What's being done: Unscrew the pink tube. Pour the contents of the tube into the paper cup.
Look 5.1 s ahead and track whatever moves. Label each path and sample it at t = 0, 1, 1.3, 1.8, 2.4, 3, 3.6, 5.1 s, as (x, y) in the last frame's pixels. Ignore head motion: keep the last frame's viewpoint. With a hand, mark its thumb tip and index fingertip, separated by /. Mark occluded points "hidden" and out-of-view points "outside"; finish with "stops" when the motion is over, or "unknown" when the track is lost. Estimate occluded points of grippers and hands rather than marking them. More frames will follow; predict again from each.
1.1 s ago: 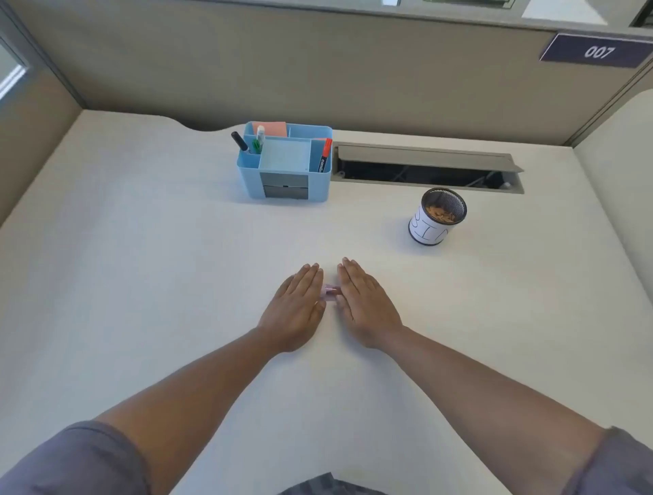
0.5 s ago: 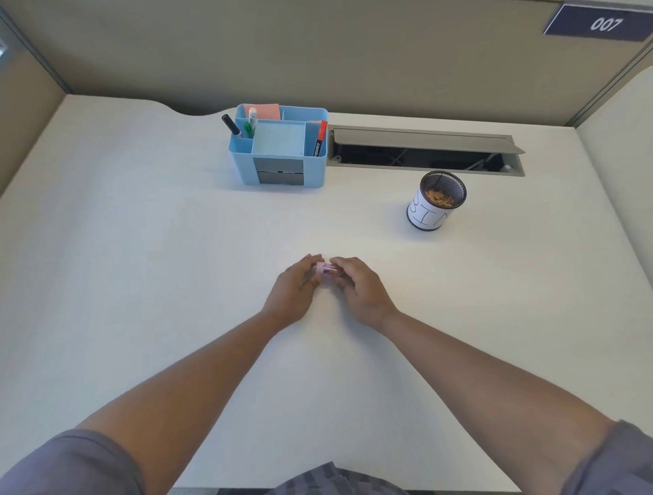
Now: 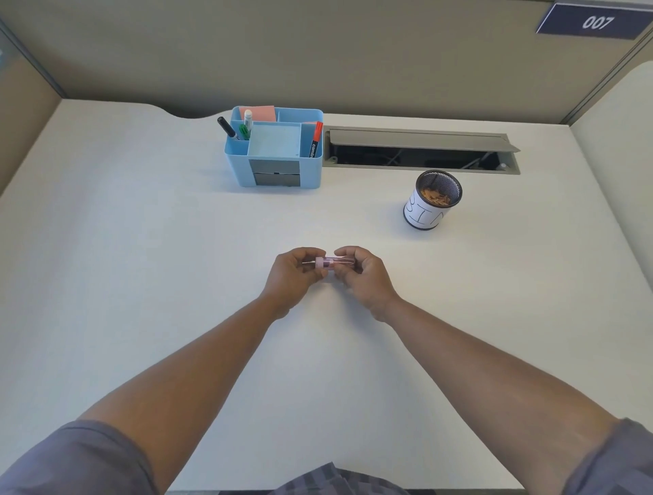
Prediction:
translucent pink tube: (338, 261) (334, 264) (336, 260) (349, 252) (427, 189) (447, 187) (453, 180) (391, 199)
small pale pink tube cap: (319, 262) (320, 264) (318, 258) (320, 248) (355, 235) (352, 231) (354, 230) (338, 235)
left hand: (323, 273)/(323, 257) (323, 274)/(322, 259) (315, 257)/(314, 253) (325, 246)/(323, 244) (357, 236)/(358, 229) (356, 231)/(356, 226) (357, 230)/(357, 226) (343, 234)/(341, 229)
right hand: (336, 266)/(335, 258) (338, 269)/(337, 261) (344, 269)/(340, 257) (358, 263)/(359, 252) (438, 198)/(453, 198) (453, 193)/(457, 185) (449, 185)/(455, 173) (400, 205)/(404, 194)

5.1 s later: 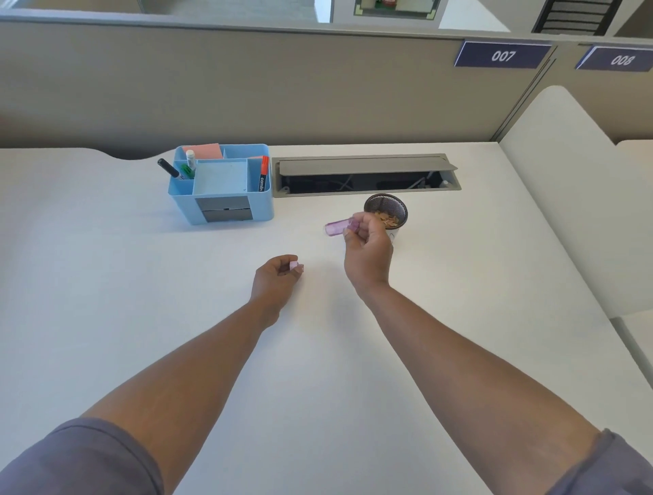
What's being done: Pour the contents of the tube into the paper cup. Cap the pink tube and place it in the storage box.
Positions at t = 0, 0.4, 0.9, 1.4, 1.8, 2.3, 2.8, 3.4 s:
translucent pink tube: (340, 227) (302, 272) (295, 282) (292, 285) (292, 287) (283, 291) (245, 207) (224, 180)
small pale pink tube cap: (294, 265) (278, 276) (277, 283) (275, 284) (276, 286) (270, 285) (225, 203) (206, 180)
left hand: (300, 264)/(297, 259) (285, 279)/(280, 271) (279, 288)/(279, 277) (275, 291)/(275, 280) (277, 289)/(276, 281) (273, 285)/(275, 279) (236, 278)/(239, 264) (235, 261)/(238, 250)
right hand: (350, 232)/(351, 221) (312, 272)/(316, 260) (304, 285)/(308, 278) (303, 286)/(302, 285) (302, 286)/(301, 288) (289, 300)/(298, 293) (251, 212)/(254, 211) (234, 182)/(233, 179)

